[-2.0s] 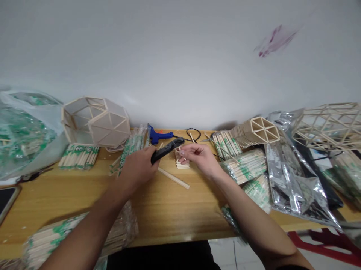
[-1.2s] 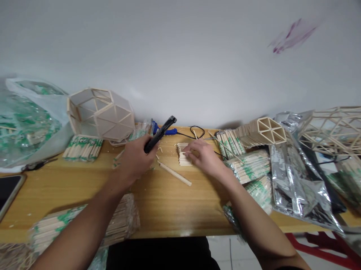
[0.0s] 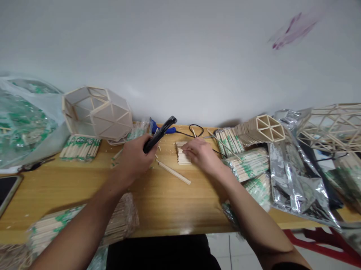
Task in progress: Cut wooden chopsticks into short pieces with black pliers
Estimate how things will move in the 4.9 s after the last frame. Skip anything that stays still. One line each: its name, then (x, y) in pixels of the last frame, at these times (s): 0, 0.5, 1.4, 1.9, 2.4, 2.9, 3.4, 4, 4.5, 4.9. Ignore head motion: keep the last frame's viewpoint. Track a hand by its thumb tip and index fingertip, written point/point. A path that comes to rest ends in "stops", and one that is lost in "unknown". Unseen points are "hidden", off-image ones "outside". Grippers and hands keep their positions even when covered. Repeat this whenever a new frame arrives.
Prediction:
black pliers: (160, 135) (160, 135) (161, 136) (161, 135) (161, 135) (149, 125) (143, 122) (123, 118) stops
wooden chopstick: hidden hidden hidden hidden hidden (152, 152) (149, 148) (149, 140) (150, 141) (152, 141)
left hand: (156, 144)/(153, 147) (156, 144)/(153, 148) (156, 144)/(153, 147) (156, 144)/(153, 148) (156, 144)/(153, 148) (162, 140)/(155, 148) (159, 137)/(153, 139) (151, 128)/(146, 131) (151, 129)/(147, 132) (151, 129)/(148, 135)

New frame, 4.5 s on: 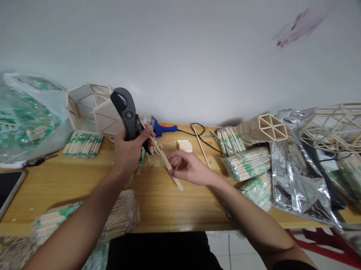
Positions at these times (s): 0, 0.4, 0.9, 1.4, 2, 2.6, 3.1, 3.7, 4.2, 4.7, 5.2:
black pliers: (128, 116) (127, 116) (126, 115) (130, 117) (136, 117) (144, 121) (158, 132) (169, 144) stops
flat wooden stick: (172, 172) (174, 169) (175, 168) (176, 167) (180, 156) (184, 150) (193, 139) (186, 142) stops
wooden chopstick: (152, 138) (153, 139) (155, 139) (157, 140) (162, 135) (167, 134) (183, 118) (171, 127) stops
left hand: (153, 126)/(149, 129) (153, 126)/(150, 132) (155, 127)/(151, 128) (156, 128)/(153, 131) (153, 128)/(148, 123) (154, 132)/(153, 123) (160, 138)/(158, 134) (171, 149)/(173, 132) (174, 151)/(175, 134) (175, 152)/(176, 138) (169, 147)/(168, 142)
right hand: (170, 174)/(167, 165) (167, 170)/(168, 162) (167, 166)/(167, 161) (169, 164)/(165, 159) (175, 153)/(172, 151) (178, 149)/(175, 146) (190, 136)/(186, 137) (184, 142)/(185, 153) (185, 142)/(190, 155) (187, 142)/(191, 156) (184, 142)/(187, 155)

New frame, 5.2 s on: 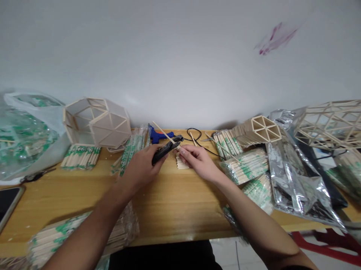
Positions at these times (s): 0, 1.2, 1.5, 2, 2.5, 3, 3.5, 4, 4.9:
black pliers: (166, 149) (167, 150) (168, 150) (168, 151) (169, 152) (175, 166) (165, 150) (160, 141) (138, 130)
flat wooden stick: (180, 149) (174, 175) stops
wooden chopstick: (166, 135) (168, 137) (168, 136) (168, 137) (169, 138) (182, 152) (185, 139) (167, 162) (159, 156)
short chopstick piece: hidden hidden hidden hidden hidden hidden (187, 156) (176, 176) (184, 153)
left hand: (166, 155)/(165, 149) (166, 153)/(155, 161) (166, 154)/(158, 160) (165, 156)/(159, 161) (166, 155)/(155, 166) (176, 168)/(163, 172) (168, 154)/(154, 163) (166, 153)/(158, 160) (151, 140)/(143, 155)
right hand: (179, 149)/(183, 161) (177, 153)/(175, 157) (178, 152)/(180, 162) (179, 154)/(181, 165) (180, 155)/(178, 163) (180, 156)/(180, 158) (183, 148)/(185, 150) (170, 173)/(171, 172) (185, 153)/(184, 153)

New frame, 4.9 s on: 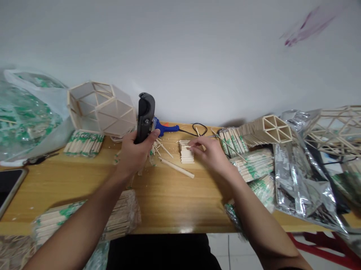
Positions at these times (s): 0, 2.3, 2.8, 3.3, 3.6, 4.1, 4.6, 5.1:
black pliers: (145, 119) hidden (128, 115) (124, 118) (143, 122) (153, 125) (155, 126) (167, 135)
flat wooden stick: (178, 168) (178, 167) (179, 163) (178, 159) (177, 155) (182, 154) (184, 151) (189, 145)
wooden chopstick: (165, 149) hidden (158, 142) (158, 142) (160, 143) (165, 139) (169, 138) (180, 132)
right hand: (190, 147)/(189, 147) (173, 165)/(171, 159) (172, 163)/(171, 154) (172, 162)/(171, 153) (174, 158)/(170, 152) (175, 154)/(172, 148) (179, 151)/(177, 145) (187, 143)/(183, 140)

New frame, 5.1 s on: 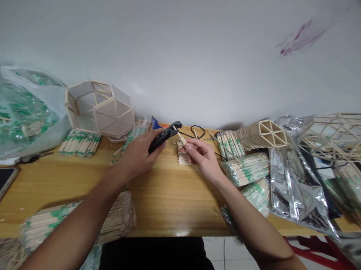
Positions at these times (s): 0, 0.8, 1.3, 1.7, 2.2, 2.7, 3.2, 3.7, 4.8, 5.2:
black pliers: (165, 137) (172, 144) (171, 144) (170, 144) (168, 140) (173, 144) (174, 145) (175, 147) (179, 159) (166, 138)
flat wooden stick: (187, 147) (187, 146) (186, 147) (186, 147) (166, 170) (176, 178) stops
wooden chopstick: (178, 134) (177, 135) (177, 136) (176, 136) (174, 135) (181, 138) (181, 139) (181, 140) (189, 154) (186, 151)
left hand: (165, 144)/(167, 130) (175, 155)/(176, 137) (167, 152)/(172, 143) (167, 149)/(167, 138) (163, 144)/(155, 154) (170, 149)/(163, 152) (171, 148)/(163, 154) (170, 150)/(165, 157) (178, 161)/(162, 166) (169, 144)/(158, 152)
right hand: (185, 145)/(181, 142) (187, 147)/(179, 147) (186, 146)/(178, 149) (184, 147)/(180, 146) (164, 176)/(168, 174) (184, 146)/(182, 149) (184, 146)/(185, 157) (188, 151)/(190, 161) (187, 149)/(187, 150) (184, 148)/(185, 150)

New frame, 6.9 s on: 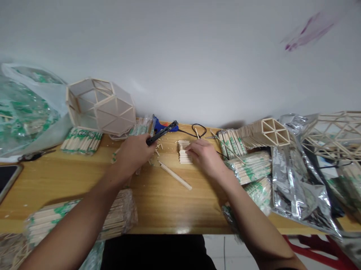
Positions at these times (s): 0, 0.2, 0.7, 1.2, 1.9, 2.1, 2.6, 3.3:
black pliers: (162, 133) (162, 133) (160, 130) (159, 128) (172, 140) stops
wooden chopstick: (197, 133) (197, 133) (201, 145) (209, 131) (194, 140) (193, 141) (190, 143) (188, 145)
left hand: (156, 141)/(151, 144) (156, 141)/(151, 144) (160, 137)/(152, 143) (159, 135)/(152, 142) (171, 146)/(164, 146) (171, 147)/(164, 148) (172, 147)/(162, 152) (170, 143)/(160, 153)
right hand: (188, 150)/(185, 152) (188, 150)/(184, 151) (201, 146)/(203, 143) (219, 127)/(216, 128) (189, 142)/(185, 138) (189, 143)/(185, 139) (188, 143)/(184, 140) (186, 143)/(182, 150)

